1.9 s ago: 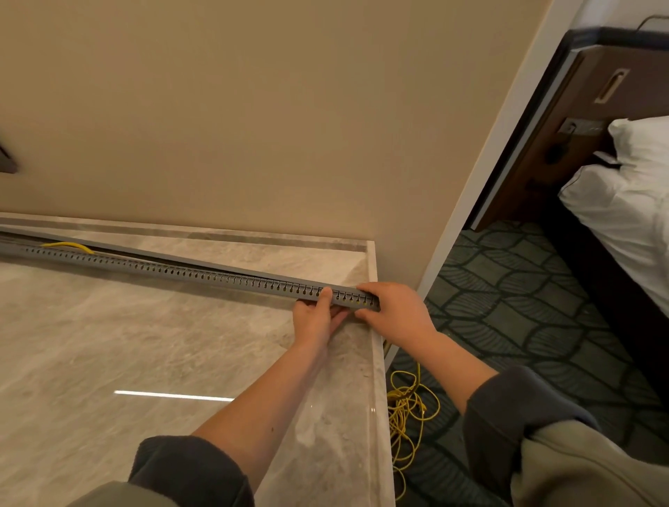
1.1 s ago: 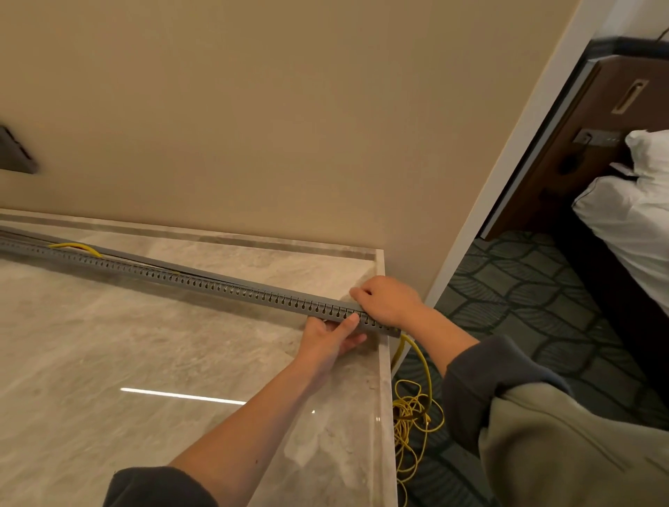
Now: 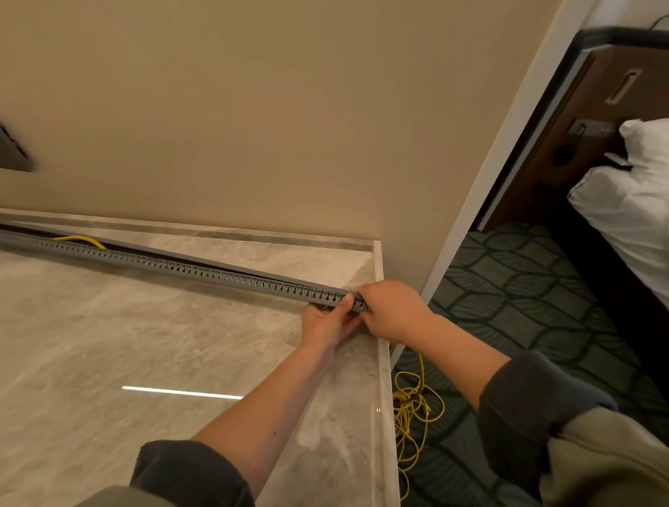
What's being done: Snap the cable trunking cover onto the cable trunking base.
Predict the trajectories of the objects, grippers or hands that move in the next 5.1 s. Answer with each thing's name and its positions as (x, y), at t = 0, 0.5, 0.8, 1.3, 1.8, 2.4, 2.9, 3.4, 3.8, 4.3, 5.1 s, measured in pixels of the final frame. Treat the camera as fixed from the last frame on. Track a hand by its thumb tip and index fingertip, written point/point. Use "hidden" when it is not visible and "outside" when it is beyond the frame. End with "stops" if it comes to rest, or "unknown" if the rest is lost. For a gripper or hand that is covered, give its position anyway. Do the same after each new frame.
gray slotted trunking base: (199, 272) (197, 274) (194, 281) (181, 281) (180, 280) (167, 281) stops
gray smooth trunking cover: (201, 259) (199, 260) (195, 267) (182, 266) (182, 267) (168, 265) (166, 263) (169, 265) stops
left hand: (352, 297)/(348, 295) (350, 295)/(343, 298) (340, 292)/(343, 297) (321, 301)/(321, 300) (321, 298)/(319, 304) (289, 295)/(290, 295) (289, 294)/(291, 297) (270, 288)/(274, 290) (253, 286)/(256, 286) (253, 289)/(259, 290) (225, 285)/(231, 286)
right hand: (362, 307)/(363, 301) (364, 311)/(362, 305) (352, 309)/(358, 303) (324, 307)/(317, 301) (324, 303)/(327, 298) (301, 305)/(301, 305) (299, 299)/(300, 302) (299, 301)/(300, 302) (266, 295)/(267, 295) (265, 298)/(266, 295) (238, 294)/(238, 290)

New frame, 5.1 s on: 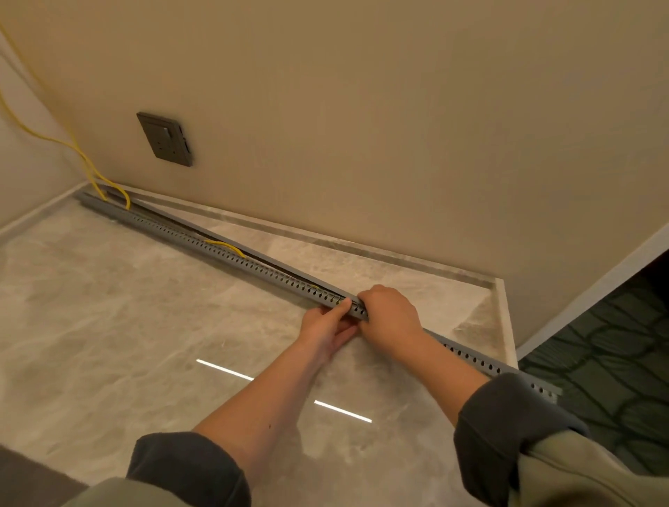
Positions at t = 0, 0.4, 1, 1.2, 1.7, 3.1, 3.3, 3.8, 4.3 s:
gray slotted trunking base: (298, 286) (290, 282) (280, 282) (286, 283) (279, 286) (279, 279) (281, 281) (275, 285) (275, 289)
gray smooth trunking cover: (301, 275) (294, 274) (284, 272) (290, 275) (283, 277) (283, 266) (286, 269) (280, 274) (279, 278)
left hand: (350, 302)/(350, 302) (351, 306)/(350, 307) (310, 284)/(310, 292) (311, 284)/(313, 293) (308, 293)/(317, 301) (287, 272)/(295, 275) (289, 268)/(295, 273) (289, 274)/(296, 280) (288, 277)/(294, 280)
right hand: (363, 313)/(361, 309) (361, 315)/(359, 312) (343, 311)/(339, 305) (322, 299)/(321, 295) (314, 301)/(316, 297) (292, 293)/(298, 278) (295, 294)/(300, 280) (284, 294)/(294, 286) (295, 275)/(295, 286)

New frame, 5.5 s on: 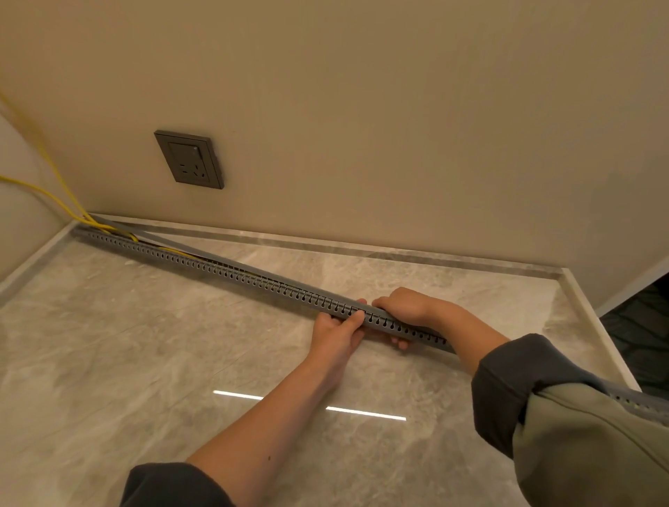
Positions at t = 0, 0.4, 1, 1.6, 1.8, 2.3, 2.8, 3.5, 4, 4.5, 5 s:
left hand: (362, 313)/(362, 304) (365, 315)/(362, 310) (371, 315)/(365, 311) (338, 298)/(333, 299) (336, 296)/(331, 297) (338, 295)/(330, 296) (333, 302)/(334, 298) (334, 300)/(333, 297) (315, 291)/(313, 290) stops
right hand: (376, 302)/(379, 328) (372, 296)/(369, 323) (378, 304)/(378, 324) (341, 288)/(357, 311) (342, 292)/(360, 314) (344, 302)/(359, 319) (343, 304)/(356, 318) (340, 314)/(358, 310) (354, 318)/(374, 314) (337, 316)/(345, 304) (337, 318)/(344, 307)

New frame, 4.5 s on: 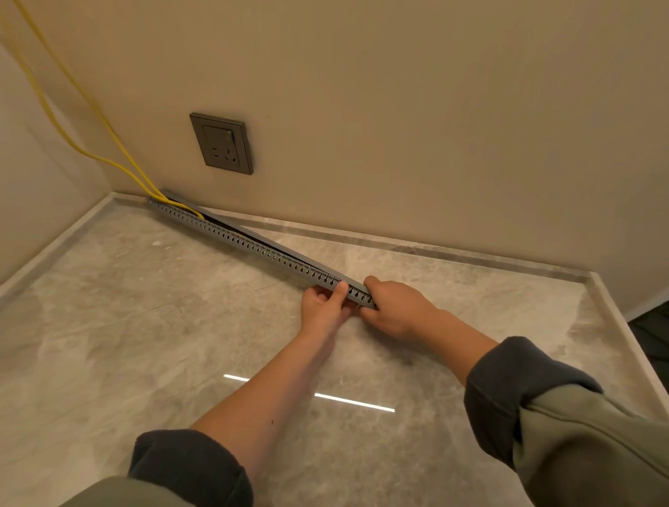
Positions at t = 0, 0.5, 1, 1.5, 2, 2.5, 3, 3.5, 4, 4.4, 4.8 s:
left hand: (345, 284)/(339, 282) (341, 283)/(337, 283) (327, 280)/(331, 282) (332, 277)/(336, 280) (339, 271)/(336, 283) (350, 283)/(351, 282) (355, 286)/(349, 290) (365, 297)/(347, 289) (366, 294)/(348, 287) (366, 295)/(347, 286) (348, 284)/(346, 283)
right hand: (360, 307)/(368, 295) (360, 309)/(367, 299) (358, 313)/(366, 303) (357, 304)/(371, 294) (358, 306)/(368, 291) (369, 289)/(371, 325) (374, 286)/(372, 321) (377, 280)/(373, 303) (380, 280)/(378, 307) (377, 279)/(377, 306) (370, 273)/(372, 301)

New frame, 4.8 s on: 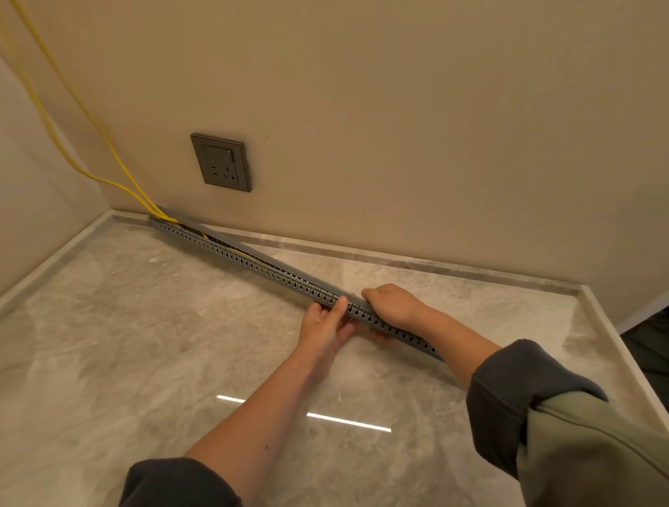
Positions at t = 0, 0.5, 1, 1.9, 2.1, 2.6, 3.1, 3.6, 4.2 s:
gray slotted trunking base: (382, 325) (379, 317) (376, 316) (372, 315) (372, 315) (375, 319) (371, 315) stops
gray smooth trunking cover: (385, 315) (383, 307) (379, 307) (376, 307) (375, 305) (378, 309) (374, 308) stops
left hand: (345, 300)/(343, 298) (346, 295)/(341, 294) (346, 294)/(340, 294) (347, 302)/(338, 302) (347, 301)/(337, 301) (332, 292)/(327, 294) (322, 294)/(316, 292) (324, 292)/(318, 289) (326, 292)/(318, 294)
right hand: (366, 289)/(368, 316) (357, 300)/(361, 316) (351, 310)/(369, 312) (354, 311)/(365, 307) (354, 309)/(363, 309) (352, 317)/(360, 311) (331, 300)/(332, 309) (330, 295)/(321, 294) (331, 303)/(339, 304)

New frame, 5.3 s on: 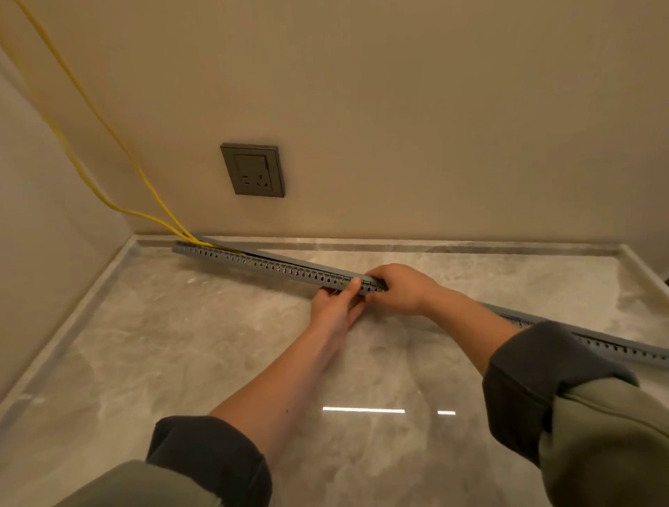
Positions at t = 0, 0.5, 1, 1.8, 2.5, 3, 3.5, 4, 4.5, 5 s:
gray slotted trunking base: (402, 294) (396, 295) (397, 298) (401, 303) (389, 303) (384, 303) (388, 308) (389, 303) (390, 308) (378, 306)
gray smooth trunking cover: (406, 285) (399, 287) (400, 289) (404, 292) (392, 293) (388, 292) (391, 296) (391, 295) (392, 299) (380, 298)
left hand: (358, 282)/(352, 281) (355, 281)/(348, 283) (355, 280)/(347, 283) (331, 276)/(328, 281) (330, 281)/(323, 282) (328, 280)/(321, 285) (325, 278)/(322, 285) (301, 279)/(300, 285) (294, 282)/(291, 282) (267, 268)/(261, 269)
right hand: (367, 295)/(361, 291) (372, 281)/(358, 282) (363, 292)/(364, 291) (361, 299)/(364, 295) (352, 283)/(336, 284) (338, 295)/(339, 292) (338, 301)/(341, 283) (297, 293)/(307, 291) (301, 292)/(300, 285) (312, 297)/(309, 281)

